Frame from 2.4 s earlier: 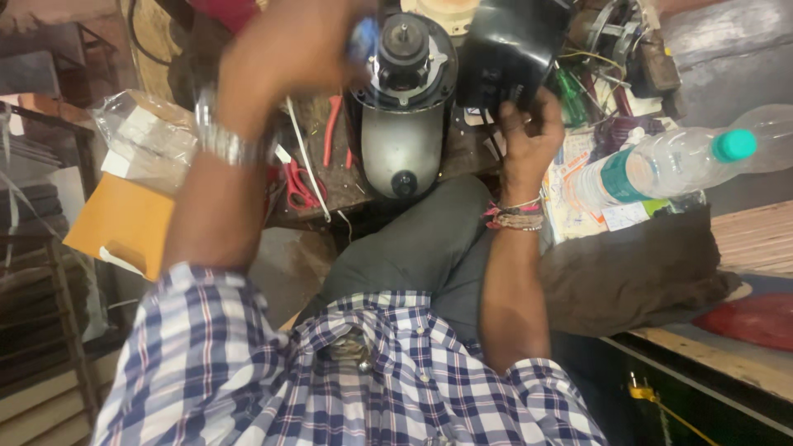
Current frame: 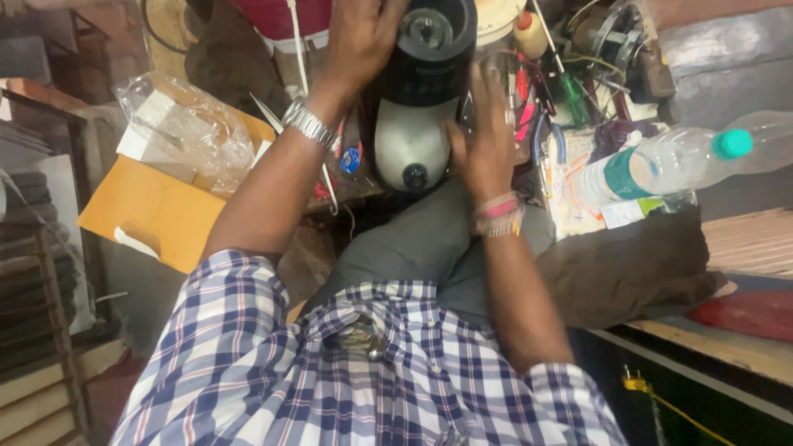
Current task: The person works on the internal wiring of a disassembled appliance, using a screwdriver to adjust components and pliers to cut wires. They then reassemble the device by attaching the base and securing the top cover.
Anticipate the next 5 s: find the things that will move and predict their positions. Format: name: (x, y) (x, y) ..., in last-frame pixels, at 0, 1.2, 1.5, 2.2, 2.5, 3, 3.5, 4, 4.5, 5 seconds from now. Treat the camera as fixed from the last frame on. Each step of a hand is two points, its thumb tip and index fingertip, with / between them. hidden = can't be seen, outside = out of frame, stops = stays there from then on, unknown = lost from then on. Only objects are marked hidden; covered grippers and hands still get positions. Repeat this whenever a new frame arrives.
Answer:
black plastic top cover: (428, 50) (431, 37) (424, 38) (422, 37) (441, 4) (540, 96) (530, 102) stops
silver and black mixer motor base: (413, 134) (413, 134) (413, 134) (413, 134) (413, 134) (413, 134) (413, 134) (427, 105) stops
left hand: (414, 1)/outside (433, 85)/outside (432, 85)/(411, 7) (419, 79)/(404, 24) (451, 28)/outside (539, 134)/(544, 85) (470, 73)/(458, 18) (428, 82)/outside (423, 78)/(434, 6) (420, 68)/(417, 7)
right hand: (448, 125)/(480, 72) (478, 154)/(492, 130) (478, 151)/(492, 127) (478, 147)/(493, 128) (478, 150)/(493, 130) (480, 153)/(486, 146) (480, 150)/(488, 137) (479, 146)/(486, 134) stops

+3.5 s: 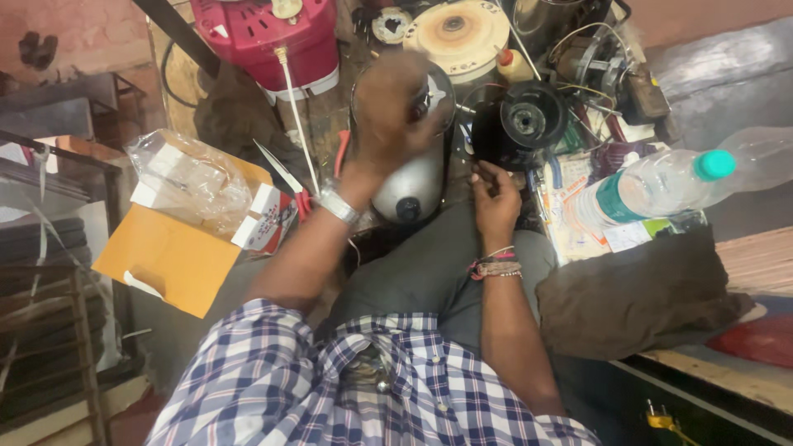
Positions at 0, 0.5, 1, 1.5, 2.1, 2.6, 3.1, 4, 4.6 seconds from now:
silver and black mixer motor base: (405, 159) (413, 140) stops
left hand: (449, 109)/(430, 63) (416, 119)/(403, 42) (409, 116)/(413, 54) (407, 107)/(401, 55) (411, 98)/(409, 66) (406, 95)/(402, 65) (407, 96)/(404, 67) stops
right hand: (475, 178)/(482, 165) (474, 174)/(479, 162) (470, 175)/(474, 164) (469, 177)/(474, 166) (467, 176)/(470, 165) stops

